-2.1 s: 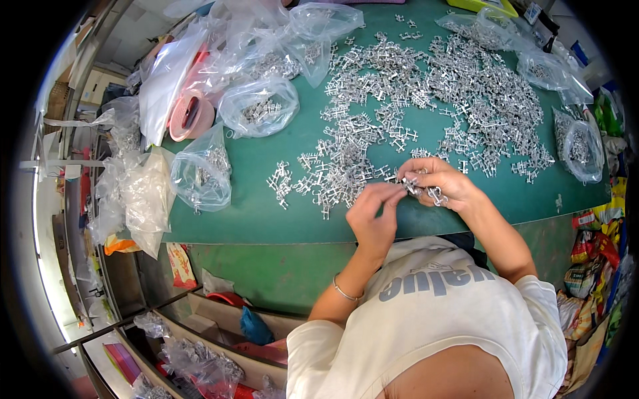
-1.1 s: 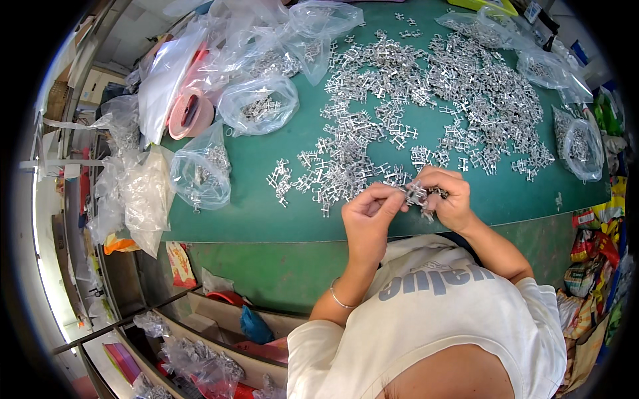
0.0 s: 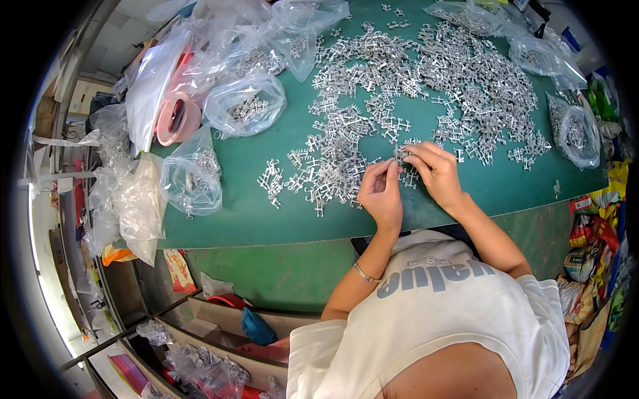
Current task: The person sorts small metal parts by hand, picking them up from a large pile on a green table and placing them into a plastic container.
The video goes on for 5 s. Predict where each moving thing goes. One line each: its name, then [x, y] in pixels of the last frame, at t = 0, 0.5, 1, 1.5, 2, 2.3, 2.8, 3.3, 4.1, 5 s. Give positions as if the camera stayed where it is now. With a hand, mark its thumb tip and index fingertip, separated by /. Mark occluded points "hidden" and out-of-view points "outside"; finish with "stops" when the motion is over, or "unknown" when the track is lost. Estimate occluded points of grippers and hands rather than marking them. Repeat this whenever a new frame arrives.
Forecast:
small silver metal clip: [397, 158] [389, 157] [374, 145] [193, 221] stops
handful of silver metal parts: hidden hidden hidden [384, 197] [420, 159] [408, 177] [425, 142] [385, 138] [382, 116] [362, 119]
left hand: [393, 167]/[391, 162] [387, 162]/[383, 152] [379, 151]/[369, 140] [195, 226]/[189, 224] [305, 189]/[300, 177] [330, 184]/[321, 172] [298, 167]/[289, 154] [351, 173]/[345, 153] [301, 159]/[301, 138] [334, 143]/[319, 121]
right hand: [407, 161]/[408, 149] [412, 153]/[409, 148] [404, 161]/[399, 144] [383, 208]/[385, 197] [400, 161]/[398, 154] [401, 194]/[397, 178] [422, 120]/[403, 119] [376, 149]/[368, 139] [369, 125]/[371, 126] [348, 125]/[341, 113]

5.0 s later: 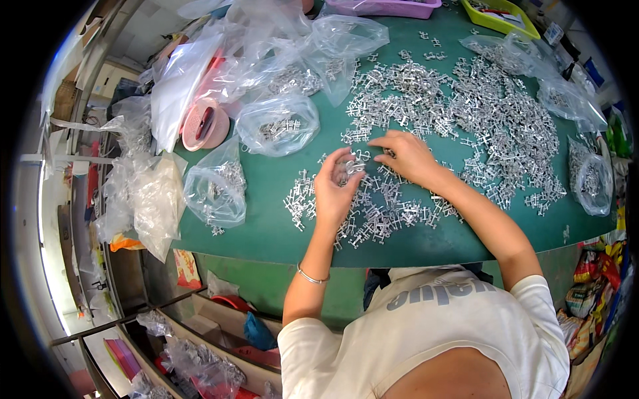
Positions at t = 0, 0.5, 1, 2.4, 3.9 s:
handful of silver metal parts: [391, 153] [407, 157] [404, 174] [454, 171] [425, 117]
left hand: [363, 174]/[350, 150] [353, 183]/[347, 164] [366, 181]/[368, 168] [380, 126]/[365, 99] [393, 126]/[386, 111]
right hand: [378, 157]/[372, 143] [398, 146]/[386, 141] [388, 180]/[388, 178] [451, 151]/[443, 149] [414, 118]/[416, 117]

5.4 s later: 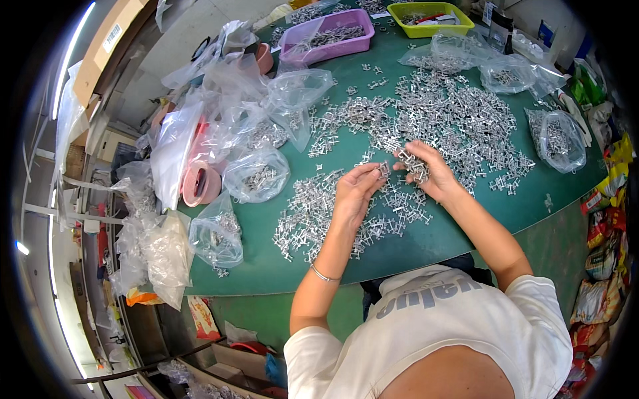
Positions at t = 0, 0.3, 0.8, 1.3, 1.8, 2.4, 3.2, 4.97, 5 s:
handful of silver metal parts: [413, 167] [408, 179] [411, 185] [413, 183] [424, 183] [475, 183] [560, 139] hidden hidden
left hand: [377, 171]/[379, 165] [381, 175]/[380, 167] [374, 168]/[375, 164] [392, 175]/[388, 171] [414, 180]/[409, 172] [432, 187]/[433, 170] [392, 174]/[388, 158] [383, 199]/[379, 178] [382, 202]/[380, 181]
right hand: [409, 144]/[407, 148] [398, 165]/[390, 161] [404, 169]/[393, 165] [404, 171]/[400, 168] [427, 159]/[413, 160] [479, 162]/[472, 161] [552, 134]/[556, 127] [398, 185]/[383, 160] [398, 187]/[384, 163]

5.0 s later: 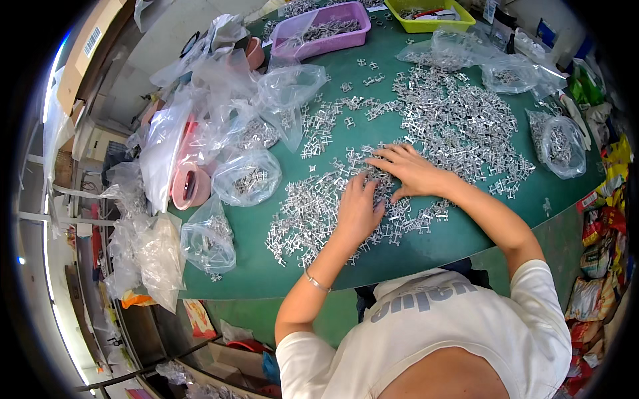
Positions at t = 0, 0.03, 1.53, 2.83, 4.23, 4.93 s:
handful of silver metal parts: hidden hidden hidden [373, 191] [383, 217] [383, 217]
left hand: [378, 203]/[374, 181] [377, 206]/[374, 185] [350, 223]/[343, 208] [350, 225]/[338, 197] [326, 210]/[316, 195] [337, 218]/[327, 202]
right hand: [393, 188]/[378, 163] [394, 190]/[379, 166] [379, 199]/[371, 183] [355, 201]/[348, 190] [370, 228]/[359, 210] [369, 218]/[363, 201]

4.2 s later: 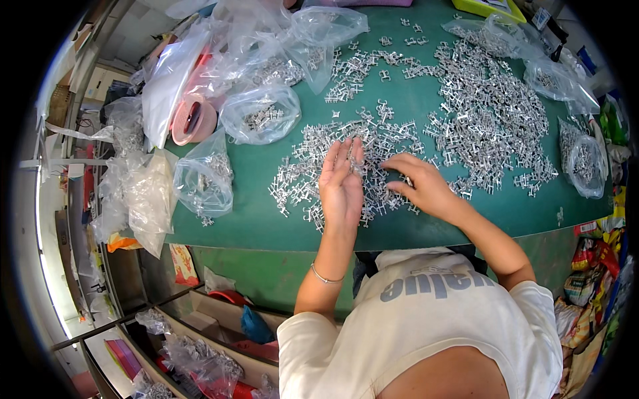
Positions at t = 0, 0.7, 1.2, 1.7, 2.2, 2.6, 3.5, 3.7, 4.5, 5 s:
handful of silver metal parts: [407, 180] [411, 180] [400, 188] [409, 193] [416, 188] [412, 197] [396, 133] [412, 140] [413, 161] [427, 160]
left hand: [347, 160]/[339, 142] [362, 170]/[353, 149] [372, 179]/[379, 163] [381, 188]/[391, 176] [374, 179]/[368, 161] [359, 177]/[354, 161] [333, 173]/[329, 159] [324, 174]/[326, 157] [373, 151]/[365, 137] [373, 170]/[370, 155]
right hand: [392, 189]/[384, 167] [395, 177]/[392, 157] [392, 188]/[391, 195] [390, 198]/[397, 206] [396, 186]/[404, 187] [405, 182]/[407, 194] [386, 138]/[386, 128] [404, 139]/[399, 137] [403, 167]/[396, 159] [418, 148]/[410, 148]

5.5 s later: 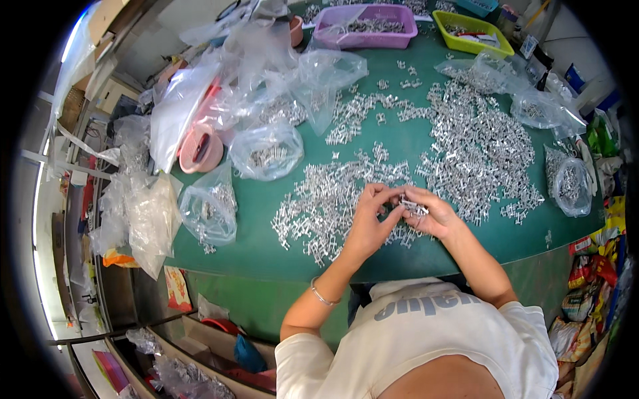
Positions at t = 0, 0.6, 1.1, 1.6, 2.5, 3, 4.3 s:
handful of silver metal parts: [413, 207] [435, 180] stops
left hand: [397, 210]/[400, 189] [385, 130]/[379, 119] [371, 122]/[360, 102] [358, 138]/[351, 126] [376, 137]/[376, 130] [379, 132]/[365, 114] [377, 193]/[380, 176]
right hand: [408, 190]/[398, 192] [444, 158]/[421, 159] [438, 160]/[426, 153] [442, 161]/[432, 155] stops

